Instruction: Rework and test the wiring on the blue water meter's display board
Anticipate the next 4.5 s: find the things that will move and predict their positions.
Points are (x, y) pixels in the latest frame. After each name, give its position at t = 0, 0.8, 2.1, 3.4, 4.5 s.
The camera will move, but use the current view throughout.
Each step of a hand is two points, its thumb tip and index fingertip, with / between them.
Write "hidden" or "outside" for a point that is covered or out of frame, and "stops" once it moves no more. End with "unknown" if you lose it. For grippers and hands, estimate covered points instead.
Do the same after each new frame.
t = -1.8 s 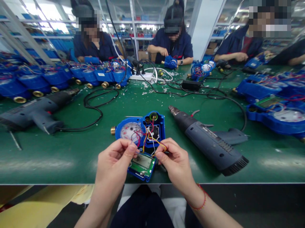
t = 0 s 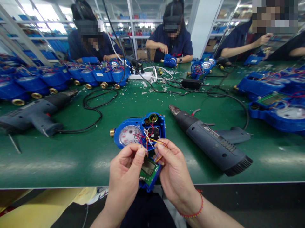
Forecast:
left hand: (142, 147)/(143, 153) (158, 157)/(158, 161) (154, 154)/(158, 154) (151, 148)/(151, 152) (156, 156)/(154, 164)
right hand: (159, 143)/(159, 147) (160, 155)/(160, 156) (158, 153)/(158, 158) (156, 154)/(158, 157) (156, 150)/(158, 157)

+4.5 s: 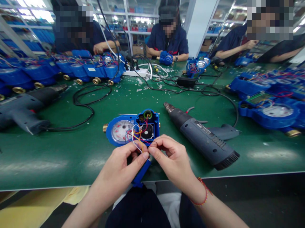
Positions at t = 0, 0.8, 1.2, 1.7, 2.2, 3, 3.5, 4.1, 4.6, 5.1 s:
green LCD display board in blue casing: (142, 171) (141, 172) (140, 173) (138, 173) (137, 173) (139, 173) (138, 171) (136, 166) (138, 173) (139, 173)
right hand: (149, 147)/(151, 153) (155, 131)/(156, 136) (151, 139)/(150, 141) (155, 141)/(160, 146) (161, 139)/(165, 147) (148, 152)/(149, 158) (159, 141)/(158, 145) (151, 155)/(153, 160) (152, 152)/(151, 156) (152, 150)/(151, 153)

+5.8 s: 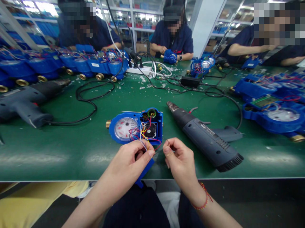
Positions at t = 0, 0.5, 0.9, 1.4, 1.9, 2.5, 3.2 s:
green LCD display board in blue casing: (144, 170) (144, 171) (144, 169) (142, 169) (139, 163) (129, 165) (125, 161)
bunch of coloured wires: (146, 140) (146, 142) (146, 141) (148, 140) (153, 141) (151, 144) (154, 145)
left hand: (154, 150)/(153, 157) (152, 150)/(153, 156) (151, 150)/(150, 158) (149, 148)/(147, 154) (123, 152)/(119, 143) (137, 173)/(118, 147) (133, 171)/(116, 143)
right hand: (164, 143)/(165, 152) (154, 153)/(154, 157) (153, 153)/(153, 157) (148, 153)/(149, 153) (153, 148)/(155, 154) (143, 156)/(146, 153) (162, 139)/(162, 145)

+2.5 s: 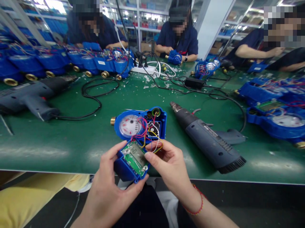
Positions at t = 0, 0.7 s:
right hand: (146, 153)/(149, 150) (166, 138)/(165, 144)

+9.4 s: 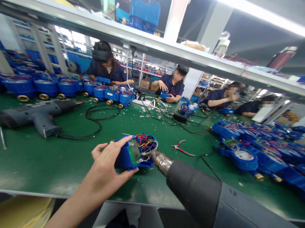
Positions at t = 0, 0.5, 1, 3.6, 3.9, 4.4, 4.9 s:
green LCD display board in blue casing: (130, 155) (130, 155) (123, 161) hidden (127, 174) (127, 173) (123, 173)
bunch of coloured wires: (150, 147) (150, 147) (150, 147) (150, 147) (149, 159) stops
dark grey heat gun: hidden hidden (202, 190) (197, 166) stops
left hand: (131, 162)/(131, 140) (133, 162)/(132, 139) (126, 170)/(118, 144) unknown

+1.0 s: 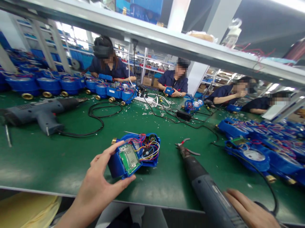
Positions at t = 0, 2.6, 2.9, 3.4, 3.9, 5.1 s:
green LCD display board in blue casing: (125, 161) hidden (130, 175) (129, 174) (125, 173) (130, 177)
bunch of coloured wires: (150, 151) (150, 151) (153, 160) (154, 159) (151, 159) (154, 161)
dark grey heat gun: (207, 191) (203, 168) stops
right hand: (222, 189)/(210, 183) (154, 179)/(154, 178) (144, 166)/(146, 174) (146, 166)/(146, 171) (162, 161)/(162, 171) (156, 157)/(155, 166)

